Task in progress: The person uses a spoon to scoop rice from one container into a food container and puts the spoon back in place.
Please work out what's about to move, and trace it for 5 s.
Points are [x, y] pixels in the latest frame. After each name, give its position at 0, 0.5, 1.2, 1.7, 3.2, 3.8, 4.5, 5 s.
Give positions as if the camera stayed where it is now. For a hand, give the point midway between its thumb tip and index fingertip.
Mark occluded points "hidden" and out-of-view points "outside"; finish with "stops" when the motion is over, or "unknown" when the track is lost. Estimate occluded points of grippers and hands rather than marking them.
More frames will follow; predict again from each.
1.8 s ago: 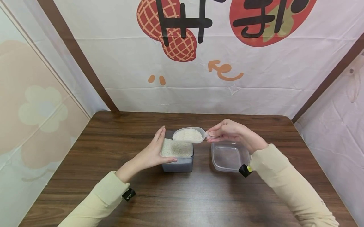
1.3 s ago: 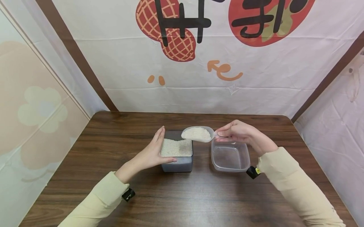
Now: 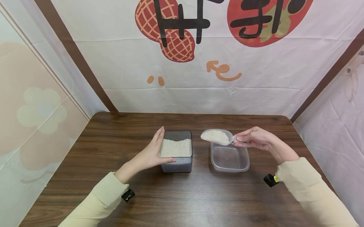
translucent plastic scoop: [220, 137] [226, 140] [232, 145] [233, 148] [234, 149] [236, 148] [238, 145] [237, 141]
right hand: [227, 140] [234, 143] [239, 147] [239, 150] [240, 148] [241, 147] [242, 143] [242, 140]

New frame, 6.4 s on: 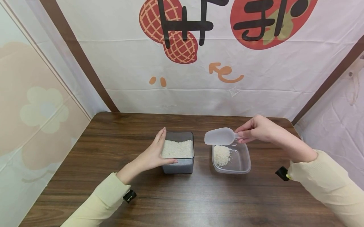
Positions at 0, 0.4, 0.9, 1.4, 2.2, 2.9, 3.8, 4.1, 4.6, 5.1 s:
translucent plastic scoop: [222, 137] [217, 137] [209, 139] [203, 142] [199, 143] [194, 145] [188, 148] [186, 149] stops
right hand: [230, 135] [224, 135] [216, 137] [210, 140] [202, 140] [196, 141] [191, 142] [189, 143] stops

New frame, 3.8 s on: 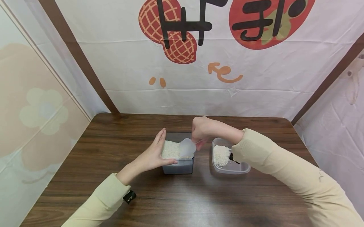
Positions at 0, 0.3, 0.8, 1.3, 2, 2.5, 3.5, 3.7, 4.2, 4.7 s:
translucent plastic scoop: [188, 148] [186, 149] [184, 149] [183, 149] [180, 150] stops
right hand: [190, 141] [188, 142] [187, 142] [187, 140] [182, 143] [179, 146] [177, 148] stops

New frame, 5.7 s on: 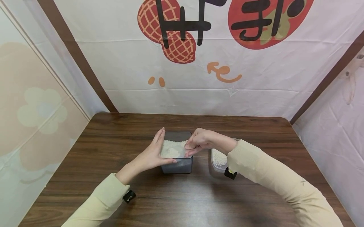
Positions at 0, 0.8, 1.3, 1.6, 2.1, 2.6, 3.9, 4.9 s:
translucent plastic scoop: [179, 150] [179, 150] [179, 148] [179, 147] [181, 144] [184, 143] [202, 137] [223, 138]
right hand: [177, 148] [183, 146] [185, 146] [186, 145] [189, 143] [193, 141] [211, 138] [231, 141]

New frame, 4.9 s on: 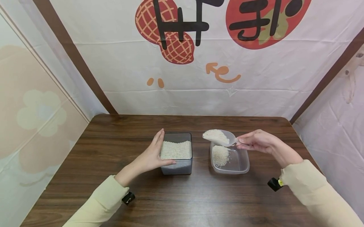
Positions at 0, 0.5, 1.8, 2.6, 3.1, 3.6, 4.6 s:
translucent plastic scoop: [222, 138] [230, 139] [236, 155] [236, 160] [238, 161] [242, 163] [245, 159]
right hand: [230, 141] [238, 143] [242, 155] [241, 157] [243, 157] [244, 158] [249, 157]

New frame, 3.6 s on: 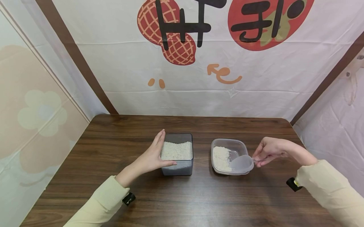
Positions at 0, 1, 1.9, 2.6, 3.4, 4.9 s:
translucent plastic scoop: [243, 164] [246, 160] [238, 148] [230, 142] [218, 136] [199, 140]
right hand: [245, 160] [250, 158] [245, 147] [238, 140] [226, 135] [202, 137]

